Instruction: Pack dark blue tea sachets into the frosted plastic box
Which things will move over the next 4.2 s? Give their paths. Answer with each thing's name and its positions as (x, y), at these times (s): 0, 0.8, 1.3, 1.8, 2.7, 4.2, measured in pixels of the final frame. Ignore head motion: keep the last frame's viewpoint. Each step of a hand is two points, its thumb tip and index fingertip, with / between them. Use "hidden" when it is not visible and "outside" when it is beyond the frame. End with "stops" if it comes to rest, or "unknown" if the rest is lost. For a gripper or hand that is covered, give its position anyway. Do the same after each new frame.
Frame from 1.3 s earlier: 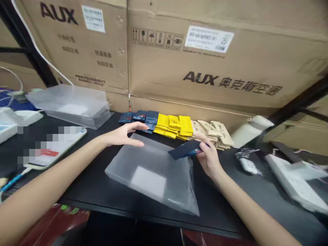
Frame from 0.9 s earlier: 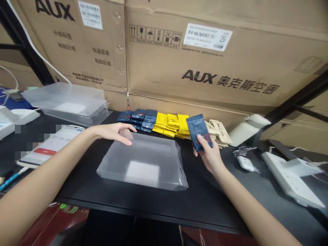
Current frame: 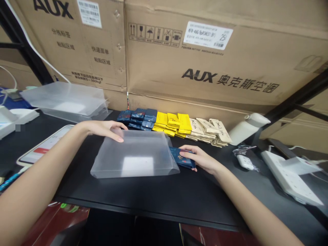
frosted plastic box: (135, 155) (142, 156) (152, 157) (157, 160) (164, 159) (187, 185)
dark blue tea sachet: (182, 157) (170, 147) (171, 147) (172, 157) (174, 153) (175, 171)
left hand: (123, 141)/(128, 132) (129, 143)/(134, 135) (138, 142)/(141, 133) (143, 142)/(144, 133) (139, 147)/(143, 139) (162, 158)/(162, 145)
right hand: (178, 154)/(176, 154) (182, 156)/(177, 145) (183, 149)/(176, 142) (182, 148)/(172, 148) (184, 157)/(175, 142) (174, 167)/(164, 152)

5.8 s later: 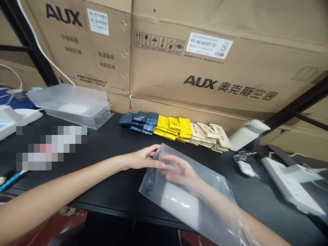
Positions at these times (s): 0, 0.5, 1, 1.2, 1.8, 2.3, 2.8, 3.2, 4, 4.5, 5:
dark blue tea sachet: (151, 178) (156, 166) stops
left hand: (165, 166)/(169, 151) (164, 166)/(169, 150) (139, 126)/(138, 110) (131, 122)/(129, 111) (129, 126)/(131, 119) stops
right hand: (166, 179)/(161, 157) (163, 189)/(152, 176) (167, 177)/(161, 157) (167, 177)/(160, 159) (168, 179)/(161, 161) (167, 180)/(161, 165) (167, 181)/(161, 167) stops

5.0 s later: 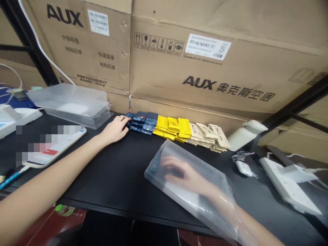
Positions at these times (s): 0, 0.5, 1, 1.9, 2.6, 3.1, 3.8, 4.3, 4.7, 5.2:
dark blue tea sachet: (128, 120) (127, 121) (126, 121) (125, 118) (128, 114) (133, 121) (135, 125) (136, 128) stops
left hand: (127, 127)/(131, 120) (122, 127)/(129, 119) (123, 126)/(128, 119) (124, 120)/(127, 114) (130, 116)/(126, 110) (131, 119)/(126, 115) (140, 129)/(136, 121) (140, 132)/(140, 126) (138, 131)/(140, 127) (140, 132)/(139, 127)

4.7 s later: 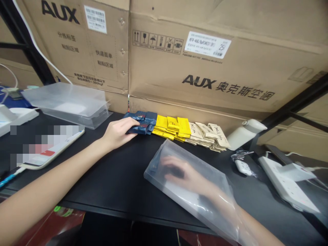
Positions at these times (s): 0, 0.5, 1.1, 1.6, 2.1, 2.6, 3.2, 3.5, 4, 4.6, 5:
frosted plastic box: (190, 189) (190, 189) (190, 188) (189, 188) (190, 188) (189, 188) (187, 183) (187, 179) (191, 166) (166, 162) (164, 164)
dark blue tea sachet: (135, 128) (135, 129) (135, 132) (133, 131) (121, 123) (129, 139) (135, 161) (133, 160) (133, 156) (142, 140) (167, 150)
left hand: (137, 131)/(139, 126) (139, 132)/(138, 126) (136, 134)/(131, 132) (135, 134)/(130, 133) (124, 114)/(133, 118) (136, 123)/(147, 130) (151, 148)/(163, 156) (149, 145)/(160, 149) (147, 144)/(154, 148) (142, 120)/(145, 129) (159, 156)/(159, 145)
right hand: (166, 178)/(160, 165) (166, 178)/(160, 166) (166, 178)/(160, 166) (166, 178)/(160, 166) (166, 178)/(160, 166) (169, 170)/(159, 167) (165, 171)/(154, 162) (171, 166)/(163, 156) (239, 176)/(210, 164) (195, 156)/(208, 175) (186, 160)/(184, 145)

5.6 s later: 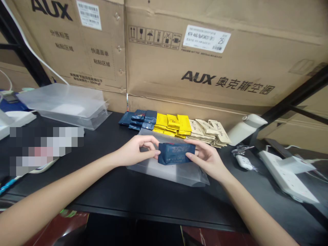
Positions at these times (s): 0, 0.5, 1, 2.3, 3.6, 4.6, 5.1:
frosted plastic box: (167, 163) (167, 163) (160, 156) (149, 152) (150, 153) (153, 156) (161, 161)
dark blue tea sachet: (157, 164) (157, 164) (157, 164) (157, 164) (157, 164) (157, 164) (128, 157)
dark blue tea sachet: (176, 153) (178, 159) (206, 145) (202, 167) (210, 164) (209, 168) (184, 163)
left hand: (160, 152)/(159, 149) (162, 152)/(161, 147) (142, 143)/(145, 131) (133, 141)/(136, 129) (134, 142)/(137, 129) (135, 143)/(139, 131) (142, 147)/(145, 133)
right hand: (187, 153)/(182, 141) (179, 170)/(177, 149) (207, 139)/(195, 139) (198, 170)/(183, 157) (195, 151)/(182, 149) (198, 155)/(185, 147) (183, 154)/(172, 147)

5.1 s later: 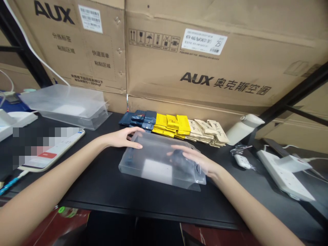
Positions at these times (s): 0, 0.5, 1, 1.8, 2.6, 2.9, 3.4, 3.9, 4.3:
frosted plastic box: (161, 161) (184, 175) (188, 177) (191, 186) (151, 156) (155, 153) stops
dark blue tea sachet: (129, 156) (148, 171) (149, 175) (152, 182) (121, 151) (125, 148) stops
dark blue tea sachet: (183, 163) (175, 163) (175, 167) (156, 177) (125, 149) (129, 146) stops
left hand: (142, 147)/(145, 133) (159, 160)/(160, 144) (158, 155)/(162, 144) (160, 169)/(165, 151) (132, 138)/(135, 134) (126, 122)/(124, 117) (127, 125)/(122, 119) (125, 121)/(120, 120) (125, 121)/(121, 118)
right hand: (182, 153)/(171, 147) (176, 153)/(173, 155) (179, 154)/(171, 152) (169, 171)/(162, 172) (181, 166)/(180, 168) (184, 151)/(185, 154) (182, 153)/(180, 155) stops

